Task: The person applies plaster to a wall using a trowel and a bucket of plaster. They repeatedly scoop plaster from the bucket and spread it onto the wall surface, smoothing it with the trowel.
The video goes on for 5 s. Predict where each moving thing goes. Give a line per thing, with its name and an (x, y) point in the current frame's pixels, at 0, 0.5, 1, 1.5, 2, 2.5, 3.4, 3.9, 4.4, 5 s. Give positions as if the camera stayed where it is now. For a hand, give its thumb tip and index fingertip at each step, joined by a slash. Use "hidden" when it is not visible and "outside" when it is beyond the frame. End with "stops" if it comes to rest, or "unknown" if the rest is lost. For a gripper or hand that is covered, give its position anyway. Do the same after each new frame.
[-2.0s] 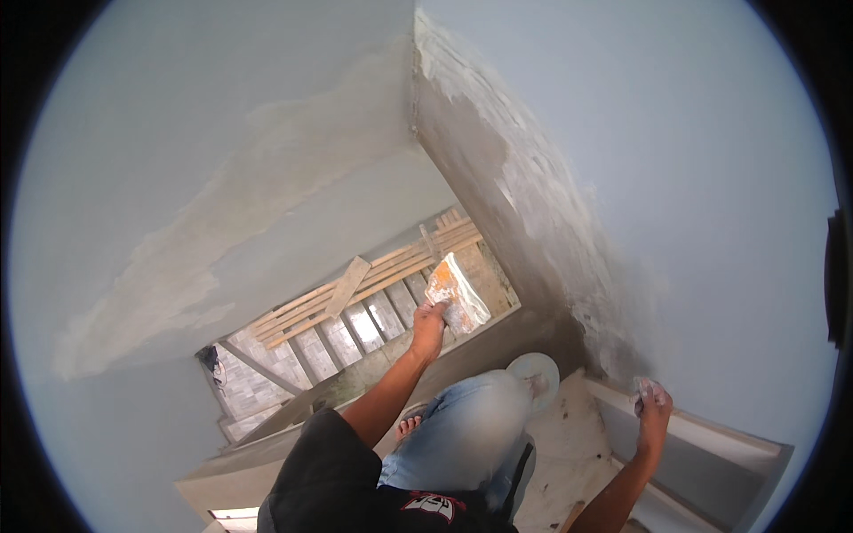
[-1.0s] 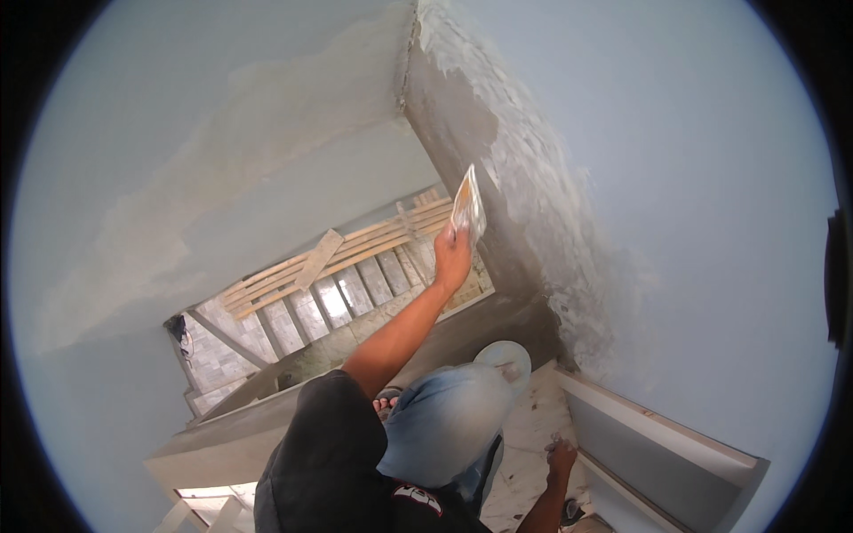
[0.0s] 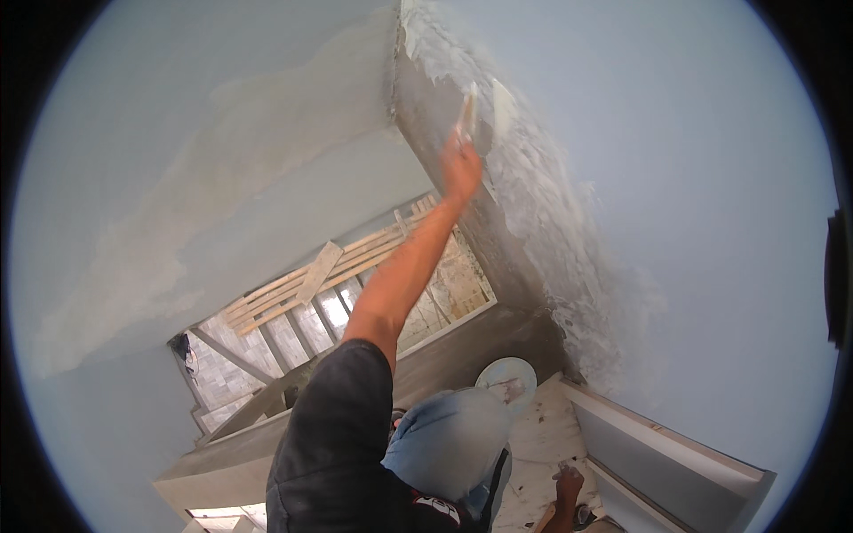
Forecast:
plaster-covered orange trowel: (467, 117) (489, 115) (468, 83) (536, 187) (498, 92) (529, 276) (530, 341) (549, 318) (541, 329) (551, 355)
left hand: (465, 140)/(461, 125) (487, 141)/(484, 124) (470, 108)/(467, 95) (517, 202)/(518, 184) (494, 117)/(492, 101) (515, 292)/(521, 282) (517, 341)/(521, 336) (560, 416)/(566, 398) (541, 419)/(549, 402) (546, 411)/(549, 399)
right hand: (562, 464)/(558, 471) (550, 481)/(544, 489) (549, 477)/(544, 484) (541, 478)/(536, 484) (535, 484)/(530, 490) (540, 478)/(533, 487) (519, 351)/(514, 341) (556, 322)/(551, 319) (544, 335)/(540, 331) (554, 356)/(553, 353)

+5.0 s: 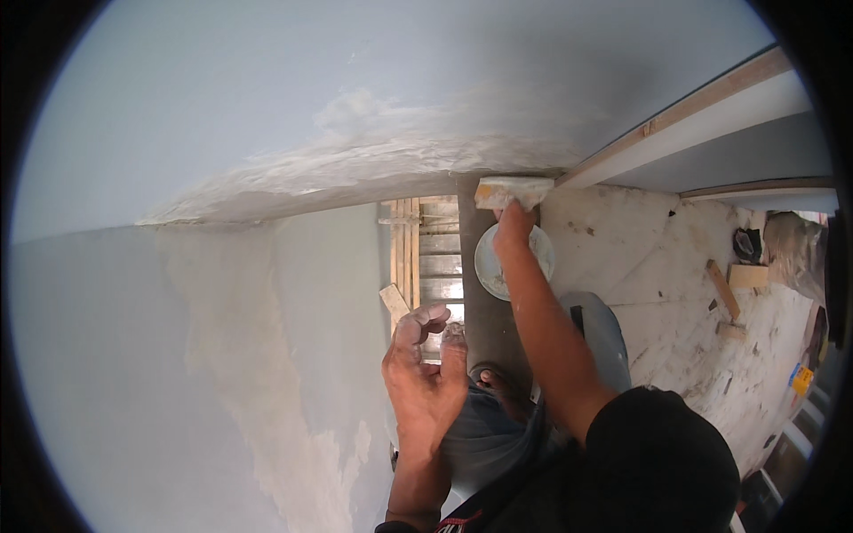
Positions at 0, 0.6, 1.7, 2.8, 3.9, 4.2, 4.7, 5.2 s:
plaster-covered orange trowel: (512, 193) (529, 185) (534, 177) (531, 177) (502, 200) (498, 186) (497, 184) (450, 186)
left hand: (449, 330)/(444, 312) (456, 332)/(450, 316) (467, 319)/(457, 302) (457, 309)/(449, 292) (455, 301)/(445, 292) (458, 306)/(450, 289) (470, 311)/(459, 292) (463, 315)/(451, 293)
right hand: (510, 193)/(514, 187) (532, 178)/(532, 174) (531, 190)/(538, 176) (536, 177)/(541, 165) (514, 204)/(521, 195) (510, 188)/(516, 182) (505, 190)/(508, 184) (448, 180)/(456, 178)

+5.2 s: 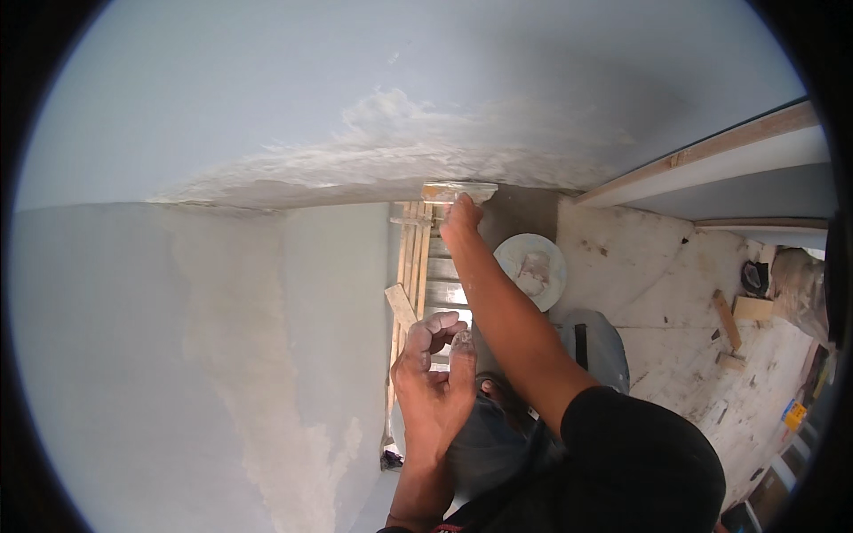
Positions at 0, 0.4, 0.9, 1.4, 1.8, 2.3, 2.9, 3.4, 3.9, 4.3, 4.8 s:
plaster-covered orange trowel: (458, 193) (439, 213) (446, 193) (493, 182) (514, 205) (494, 207) (485, 207) (448, 194) (557, 203) (479, 223) (424, 201)
left hand: (462, 340)/(452, 316) (455, 341)/(447, 328) (448, 348)/(441, 334) (461, 343)/(455, 328) (463, 352)/(456, 332) (471, 352)/(458, 327) (463, 351)/(451, 328) (459, 350)/(450, 326) (478, 330)/(462, 305) (483, 265)/(481, 254) (437, 221)/(446, 223)
right hand: (456, 188)/(464, 185) (441, 216)/(446, 209) (454, 204)/(460, 195) (504, 179)/(509, 175) (524, 208)/(531, 199) (503, 209)/(507, 200) (497, 215)/(502, 202) (460, 192)/(462, 186) (577, 225)/(573, 201) (505, 231)/(493, 219) (617, 249)/(634, 245)

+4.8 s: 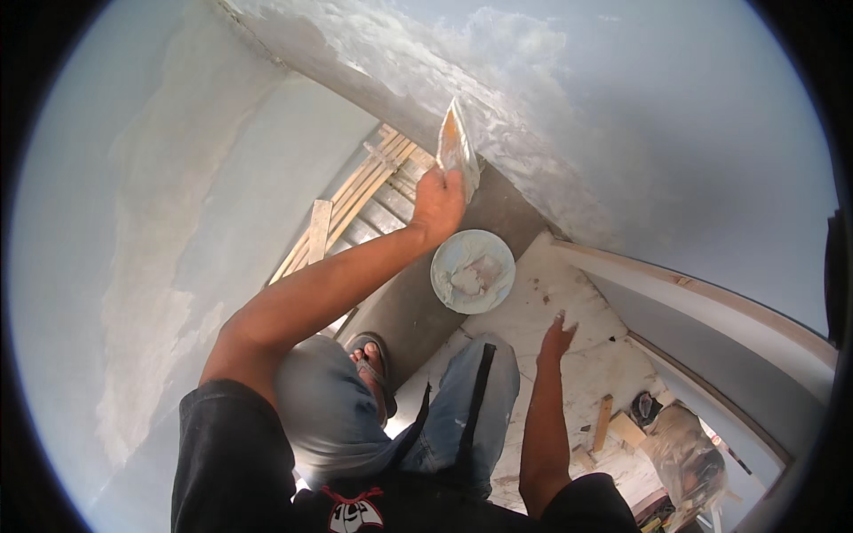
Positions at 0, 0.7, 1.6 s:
plaster-covered orange trowel: (457, 147) (541, 231) (458, 151)
left hand: (456, 171)/(458, 180) (541, 253)/(535, 235) (465, 176)/(463, 175)
right hand: (562, 309)/(575, 316) (555, 316)/(569, 338) (552, 312)/(570, 334)

